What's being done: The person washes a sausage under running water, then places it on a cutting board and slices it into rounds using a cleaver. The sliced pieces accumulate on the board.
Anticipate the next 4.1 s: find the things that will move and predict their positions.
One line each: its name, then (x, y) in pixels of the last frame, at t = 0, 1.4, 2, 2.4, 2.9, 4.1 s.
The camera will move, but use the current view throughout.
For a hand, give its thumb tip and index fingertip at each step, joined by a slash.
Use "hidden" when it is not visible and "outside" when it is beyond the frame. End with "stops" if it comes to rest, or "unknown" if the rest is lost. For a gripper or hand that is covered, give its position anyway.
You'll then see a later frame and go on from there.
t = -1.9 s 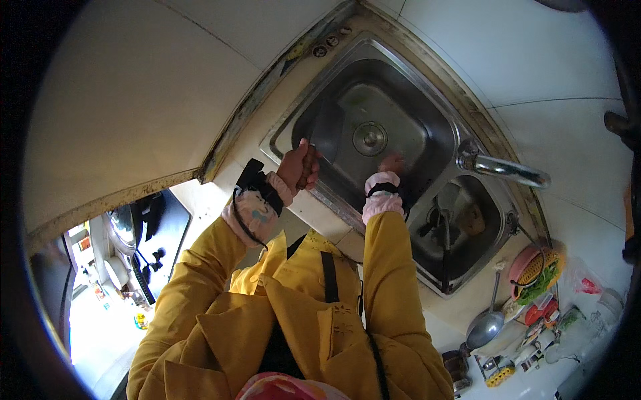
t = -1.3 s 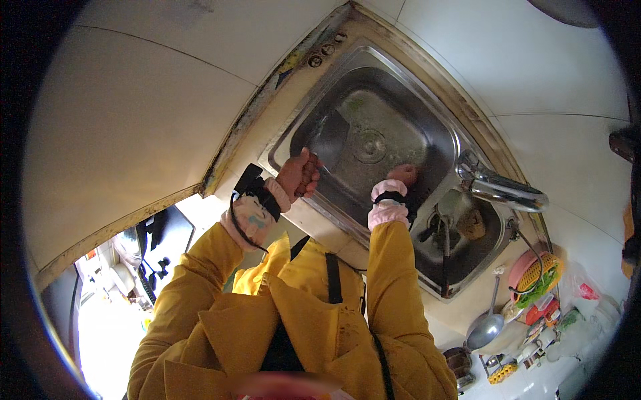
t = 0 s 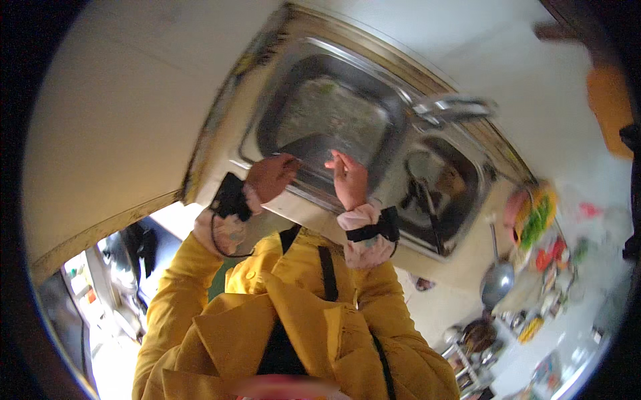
steel cleaver with wooden handle: (311, 156) (305, 164) (290, 141) (313, 157) (407, 217) hidden
left hand: (297, 174)/(295, 166) (274, 198)/(289, 184) (268, 170)/(276, 161) (293, 189)/(302, 172) (393, 211)/(400, 200) (377, 351)/(382, 348)
right hand: (336, 159)/(335, 153) (339, 150)/(348, 130) (321, 132)/(317, 133) (366, 188)/(368, 181) (336, 332)/(340, 332) (280, 360)/(278, 359)

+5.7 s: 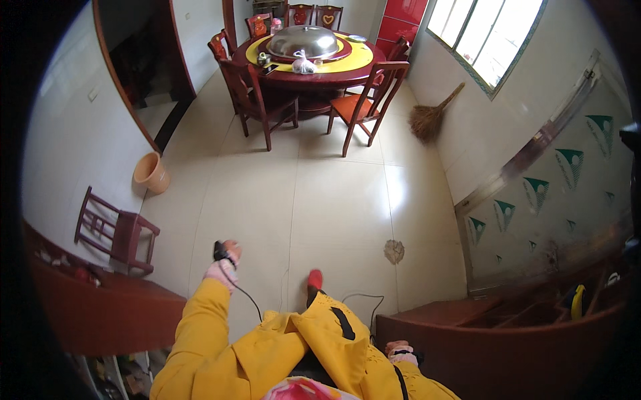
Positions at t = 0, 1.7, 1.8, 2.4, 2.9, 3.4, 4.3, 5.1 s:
plastic bag with red print: (303, 65) (323, 81) (324, 88) (219, 284) outside hidden hidden hidden
left hand: (239, 251)/(237, 247) (336, 96)/(332, 96) (338, 100)/(333, 101) (272, 323)/(271, 313) outside outside unknown
right hand: (387, 344)/(387, 347) (252, 251)/(256, 257) (258, 249)/(262, 256) (281, 301)/(290, 325) outside outside unknown

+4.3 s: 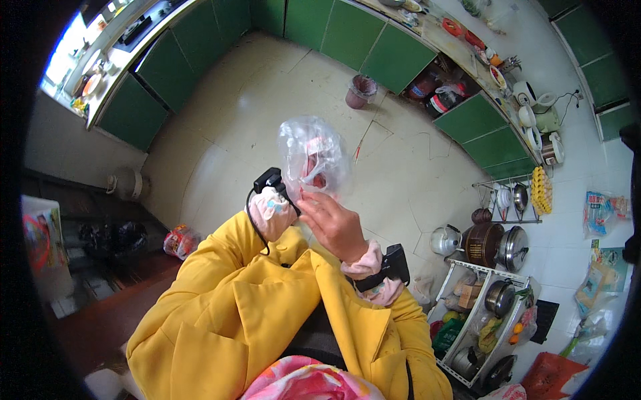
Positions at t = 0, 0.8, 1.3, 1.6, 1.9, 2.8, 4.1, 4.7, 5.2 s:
plastic bag with red print: (314, 160) (362, 71) (327, 16) outside outside stops
clear plastic bag: hidden (364, 85) (394, 50) (384, 27) (379, 5) outside outside outside outside
reddish-brown sausage: hidden hidden (407, 43) (396, 21) outside outside outside hidden hidden
dark red sausage: hidden hidden (407, 51) (396, 26) (386, 4) outside outside hidden hidden
left hand: (312, 145)/(328, 144) (351, 58)/(353, 65) (308, 13)/(311, 19) outside outside/(372, 5) outside outside outside outside
right hand: (315, 215)/(310, 201) (349, 72)/(352, 68) (404, 45)/(401, 46) (396, 22)/(393, 25) (384, 0)/(384, 3) outside outside outside outside

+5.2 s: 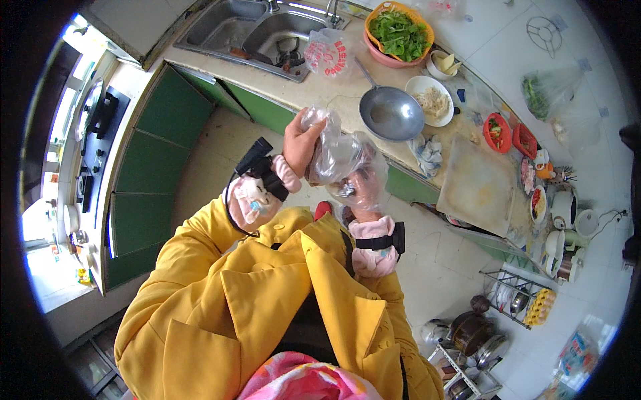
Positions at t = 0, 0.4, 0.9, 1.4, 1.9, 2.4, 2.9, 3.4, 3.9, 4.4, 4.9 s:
clear plastic bag: (343, 160) (336, 156) (368, 151) (363, 140) (348, 129) (367, 63) (355, 57) stops
reddish-brown sausage: hidden hidden (363, 152) (369, 140) (352, 142) (367, 133) (246, 54) (230, 22) (234, 21) (238, 23) (237, 17)
dark red sausage: hidden hidden hidden hidden (363, 151) (382, 141) (265, 58) (225, 24) (226, 24) (227, 25) (217, 32)
left hand: (323, 121)/(323, 114) (314, 117)/(327, 127) (350, 148)/(333, 119) (316, 123)/(325, 131) (299, 89)/(309, 101) (340, 47)/(330, 42) (243, 39)/(255, 43) (230, 10)/(239, 16) (231, 18)/(237, 19) (233, 20)/(235, 22) (220, 21)/(223, 26)
right hand: (342, 175)/(343, 161) (330, 181)/(329, 170) (353, 165)/(352, 153) (368, 146)/(361, 136) (355, 142)/(348, 142) (371, 135)/(367, 133) (258, 44)/(263, 51) (232, 19)/(234, 17) (255, 1)/outside (238, 15)/(239, 22) (237, 8)/(234, 17)

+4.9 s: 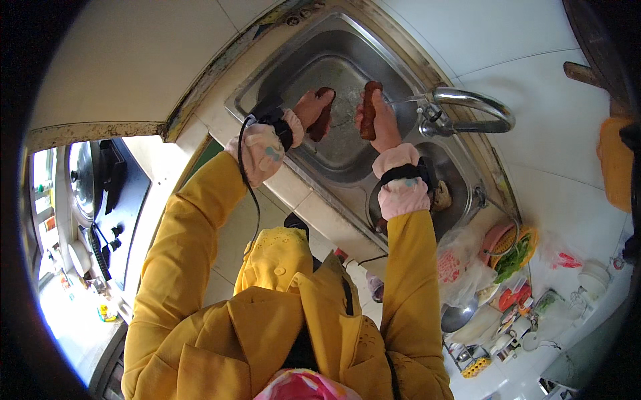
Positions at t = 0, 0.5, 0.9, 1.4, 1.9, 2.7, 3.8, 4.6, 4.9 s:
reddish-brown sausage: (370, 110) (381, 125) (394, 114) (385, 107) (374, 96) (395, 110) (386, 103) (384, 137) (373, 111)
dark red sausage: (322, 114) (359, 119) (376, 112) (372, 112) (348, 95) (374, 108) (365, 91) (392, 107) (361, 115)
left hand: (333, 94)/(333, 99) (374, 107)/(372, 97) (383, 95)/(388, 91) (368, 85)/(366, 88) (355, 78)/(360, 85) (374, 96)/(383, 103) (374, 85)/(374, 79) (408, 116)/(398, 96) (376, 70)/(366, 84)
right hand: (376, 91)/(361, 97) (381, 109)/(381, 105) (387, 117)/(404, 101) (381, 109)/(387, 97) (383, 89)/(367, 91) (379, 118)/(391, 110) (375, 98)/(386, 85) (397, 113)/(396, 101) (370, 102)/(382, 78)

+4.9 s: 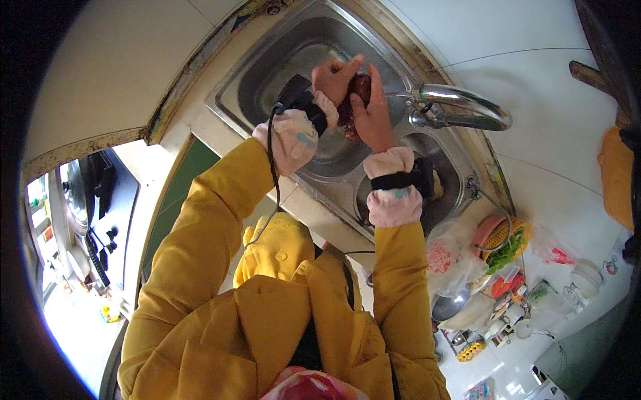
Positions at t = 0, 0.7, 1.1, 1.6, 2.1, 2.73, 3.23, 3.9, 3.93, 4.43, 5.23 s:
reddish-brown sausage: (359, 103) (362, 113) (361, 110) (356, 114) (365, 103) (363, 135) (365, 117) (362, 127) (364, 126) (382, 121) (358, 125)
dark red sausage: (347, 108) (347, 118) (352, 118) (348, 122) (338, 114) (354, 111) (353, 93) (354, 96) (356, 97) (352, 82) (350, 95)
left hand: (362, 59)/(352, 73) (375, 89)/(371, 90) (379, 112)/(378, 100) (373, 109)/(371, 103) (352, 82)/(350, 83) (362, 73)/(363, 83) (367, 91)/(363, 97) (358, 82)/(359, 98) (359, 80)/(361, 98) (367, 86)/(367, 92) (357, 99)/(360, 76)
right hand: (356, 94)/(368, 68) (369, 95)/(366, 81) (400, 97)/(392, 85) (394, 93)/(388, 83) (358, 91)/(368, 80) (358, 108)/(367, 99) (351, 116)/(367, 99) (375, 101)/(374, 105) (375, 102)/(373, 105) (385, 104)/(377, 101) (357, 110)/(366, 94)

